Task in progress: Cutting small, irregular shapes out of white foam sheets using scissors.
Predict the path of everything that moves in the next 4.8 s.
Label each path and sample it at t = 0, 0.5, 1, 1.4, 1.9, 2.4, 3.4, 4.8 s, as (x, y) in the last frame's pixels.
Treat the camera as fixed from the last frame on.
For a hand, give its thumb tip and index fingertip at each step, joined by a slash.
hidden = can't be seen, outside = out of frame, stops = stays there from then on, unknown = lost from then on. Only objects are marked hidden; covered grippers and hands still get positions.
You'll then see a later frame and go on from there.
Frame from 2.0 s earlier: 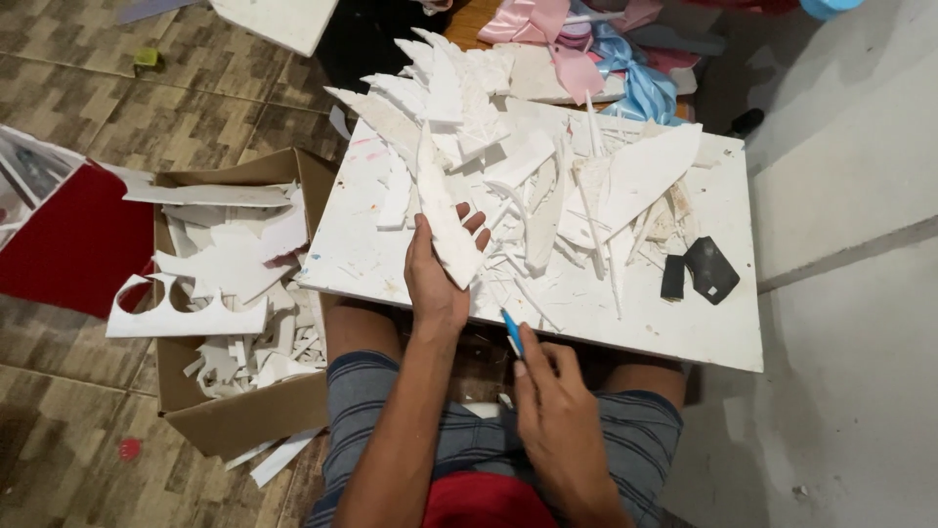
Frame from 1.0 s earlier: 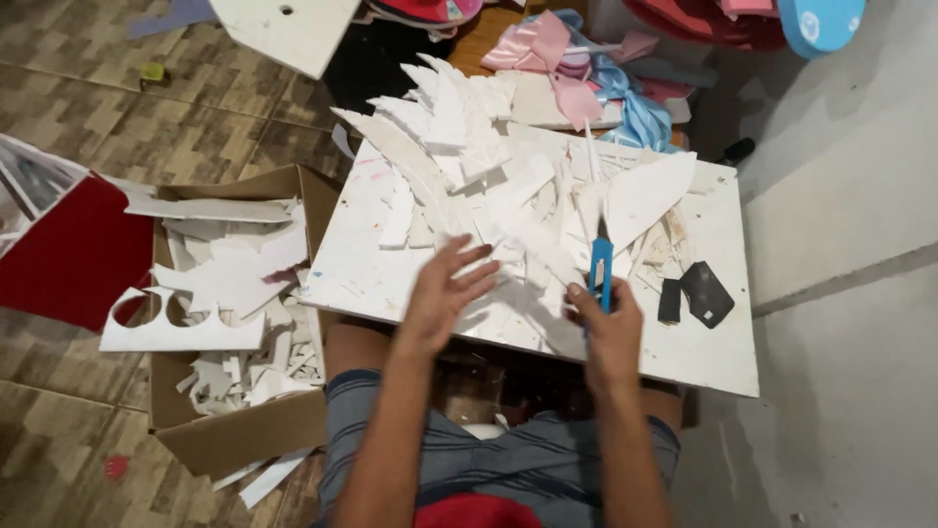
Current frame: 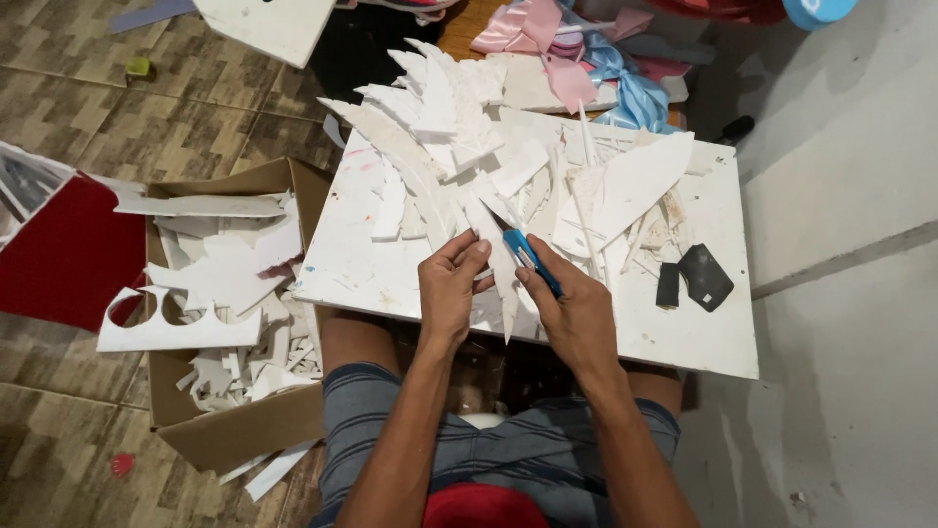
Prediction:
white feather-shaped foam piece: (495, 258) (496, 257) (490, 254) (477, 239) (467, 236) (450, 225) (509, 275) (483, 284)
blue utility knife: (529, 258) (530, 257) (529, 280) (527, 301) (523, 334) (561, 338) (588, 245) (527, 265)
left hand: (484, 245)/(478, 231) (485, 244)/(479, 230) (480, 244)/(473, 230) (465, 239)/(459, 227) (451, 234)/(445, 223) (435, 230)/(427, 226) (456, 238)/(408, 199) (486, 249)/(492, 241)
right hand: (519, 269)/(527, 235) (523, 269)/(528, 234) (522, 294)/(528, 259) (519, 313)/(526, 280) (512, 349)/(522, 314) (535, 352)/(548, 344) (551, 275)/(574, 260) (521, 281)/(526, 246)

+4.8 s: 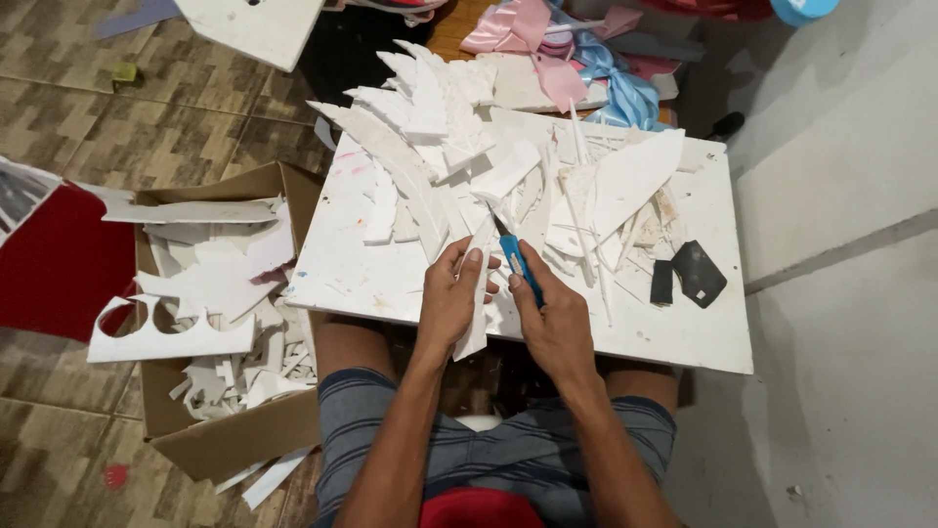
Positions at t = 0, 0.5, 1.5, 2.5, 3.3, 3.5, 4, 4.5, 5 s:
white feather-shaped foam piece: (476, 286) (478, 289) (479, 287) (478, 288) (474, 288) (474, 298) (474, 297) (473, 292) (495, 261)
blue utility knife: (519, 265) (514, 266) (519, 279) (490, 264) (531, 271) (546, 256) (527, 271) (514, 293) (543, 267)
right hand: (513, 282)/(517, 247) (508, 282)/(513, 246) (519, 304)/(521, 265) (502, 300)/(494, 253) (529, 291)/(545, 249) (528, 270)/(548, 241) (514, 283)/(529, 259) (481, 312)/(516, 280) (541, 278)/(549, 254)

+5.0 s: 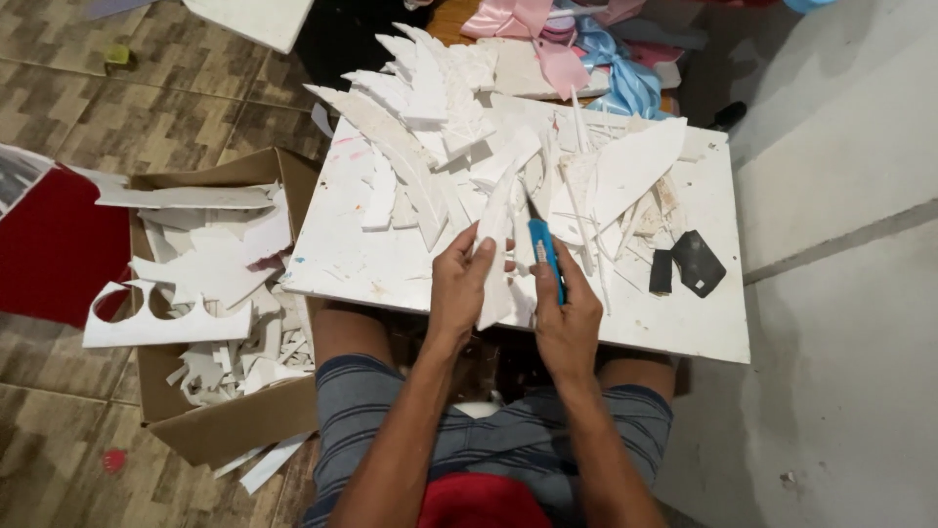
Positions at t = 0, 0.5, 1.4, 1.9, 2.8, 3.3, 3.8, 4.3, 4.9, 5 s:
white feather-shaped foam piece: (495, 249) (485, 257) (479, 255) (477, 255) (469, 250) (466, 226) (460, 230) (455, 225) stops
blue utility knife: (544, 255) (510, 248) (513, 271) (489, 261) (522, 276) (501, 266) (493, 284) (509, 287) (482, 260) (481, 261)
left hand: (494, 239)/(494, 221) (464, 236)/(470, 226) (463, 239)/(467, 229) (465, 237)/(466, 227) (449, 238)/(451, 230) (462, 238)/(455, 233) (454, 238)/(447, 234) (446, 238)/(440, 234) (452, 239)/(447, 234) (451, 238)/(448, 235)
right hand: (542, 266)/(550, 242) (513, 267)/(515, 238) (514, 301)/(518, 264) (499, 294)/(491, 254) (522, 295)/(535, 256) (504, 282)/(508, 250) (498, 311)/(501, 279) (515, 316)/(520, 282) (490, 300)/(485, 257) (489, 300)/(483, 256)

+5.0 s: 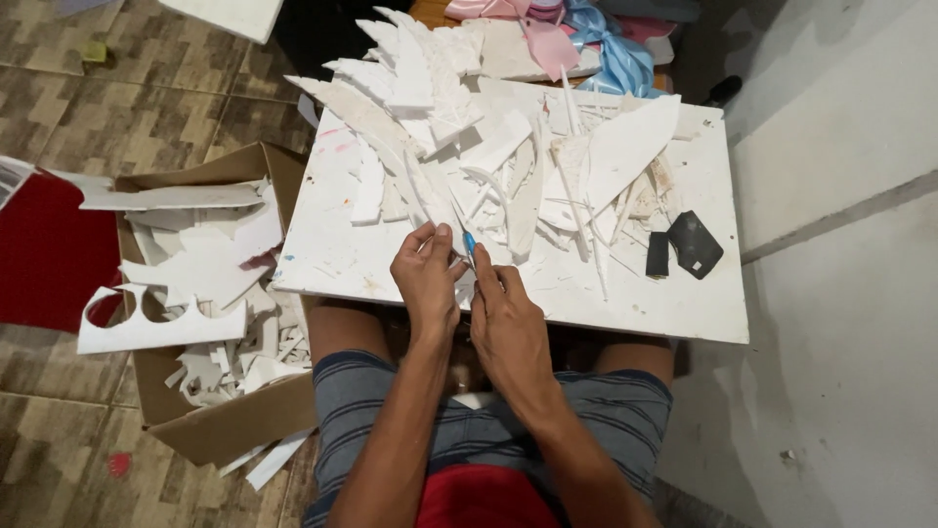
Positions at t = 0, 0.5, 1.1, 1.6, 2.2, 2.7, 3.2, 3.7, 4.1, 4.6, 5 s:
white feather-shaped foam piece: (441, 213) (441, 214) (459, 219) (474, 229) (462, 240) (455, 217) (445, 214) (442, 214) (431, 209) stops
blue utility knife: (472, 252) (478, 272) (524, 245) (534, 196) (526, 244) (520, 265) (507, 285) (519, 301) (491, 276) (483, 270) (492, 283)
left hand: (442, 229)/(439, 226) (442, 233)/(439, 229) (451, 227)/(450, 219) (456, 230)/(456, 220) (424, 215)/(449, 227) (470, 233)/(468, 232) (464, 231)/(462, 232) (461, 229)/(462, 237) (452, 234)/(451, 239) (452, 232)/(450, 240) (451, 227)/(432, 260)
right hand: (482, 291)/(474, 247) (487, 319)/(480, 274) (502, 265)/(536, 224) (517, 217)/(541, 183) (497, 267)/(529, 231) (523, 285)/(525, 257) (515, 313)/(515, 283) (526, 335)/(528, 294) (503, 315)/(496, 275) (498, 312)/(486, 269) (505, 336)/(496, 285)

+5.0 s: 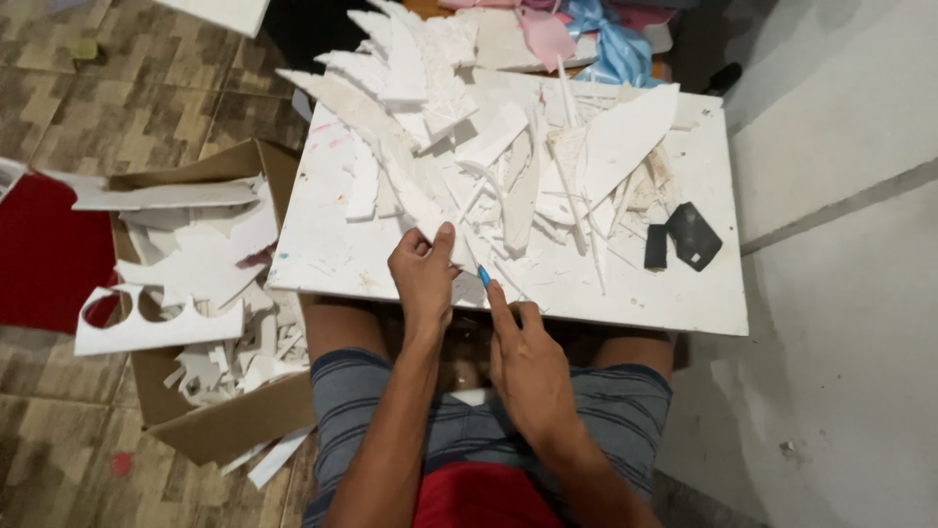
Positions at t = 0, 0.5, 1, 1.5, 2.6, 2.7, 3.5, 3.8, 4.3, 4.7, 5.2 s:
white feather-shaped foam piece: (421, 202) (428, 207) (421, 206) (422, 199) (431, 199) (433, 198) (440, 197) (458, 189) (480, 189) (509, 176) (512, 178)
blue utility knife: (487, 282) (511, 276) (501, 297) (507, 292) (510, 298) (512, 298) (528, 244) (526, 232) (531, 237) (551, 231) (552, 238)
left hand: (445, 225)/(426, 259) (445, 221)/(437, 246) (440, 221)/(417, 256) (442, 220)/(427, 251) (453, 222)/(451, 225) (452, 221)/(452, 221) (460, 222)/(453, 205) (490, 234)/(443, 191) (482, 240)/(449, 199) (507, 248)/(515, 227) (499, 263)/(506, 233)
right hand: (501, 334)/(491, 284) (515, 302)/(516, 262) (509, 328)/(508, 288) (509, 314)/(513, 275) (517, 312)/(522, 281) (518, 311)/(523, 280) (514, 263)/(532, 248) (506, 250)/(535, 233) (512, 251)/(540, 236) (527, 246)/(561, 233) (527, 252)/(561, 240)

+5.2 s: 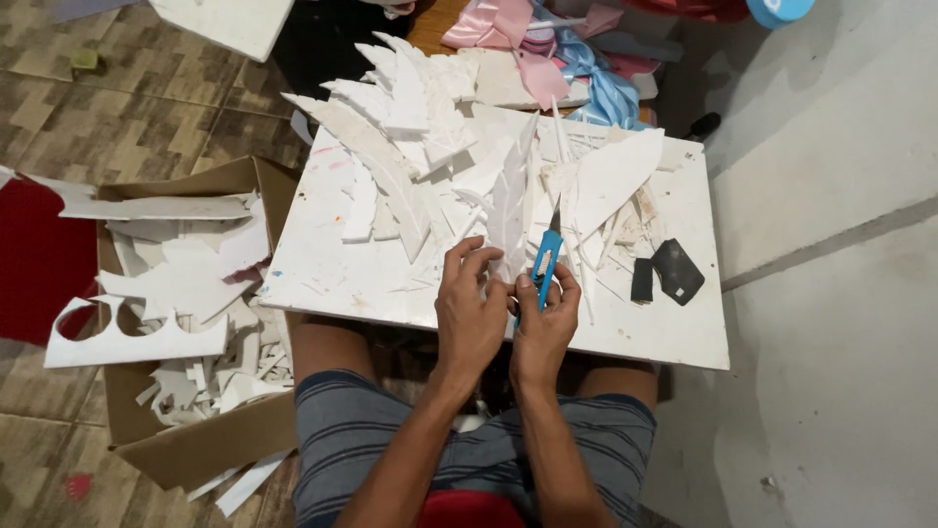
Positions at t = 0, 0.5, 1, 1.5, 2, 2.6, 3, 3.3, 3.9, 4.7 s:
white feather-shaped foam piece: (509, 205) (511, 211) (510, 212) (498, 211) (490, 220) (471, 230) (438, 220) (413, 215) (422, 214) (402, 211)
blue utility knife: (545, 264) (549, 264) (539, 266) (534, 268) (522, 271) (523, 274) (523, 282) (498, 303) (486, 298) (476, 289)
left hand: (494, 286)/(501, 257) (501, 287)/(508, 266) (500, 266)/(481, 247) (503, 269)/(490, 250) (486, 267)/(458, 229) (495, 294)/(482, 246) (461, 259)/(452, 248) (440, 250)/(431, 245) (449, 251)/(438, 244) (434, 243)/(416, 262)
right hand: (521, 277)/(553, 266) (526, 278)/(558, 267) (518, 278)/(545, 266) (513, 283)/(543, 268) (506, 289)/(533, 270) (505, 290)/(530, 271) (514, 293)/(528, 274) (493, 324)/(501, 296) (485, 318)/(491, 286) (484, 331)/(482, 285)

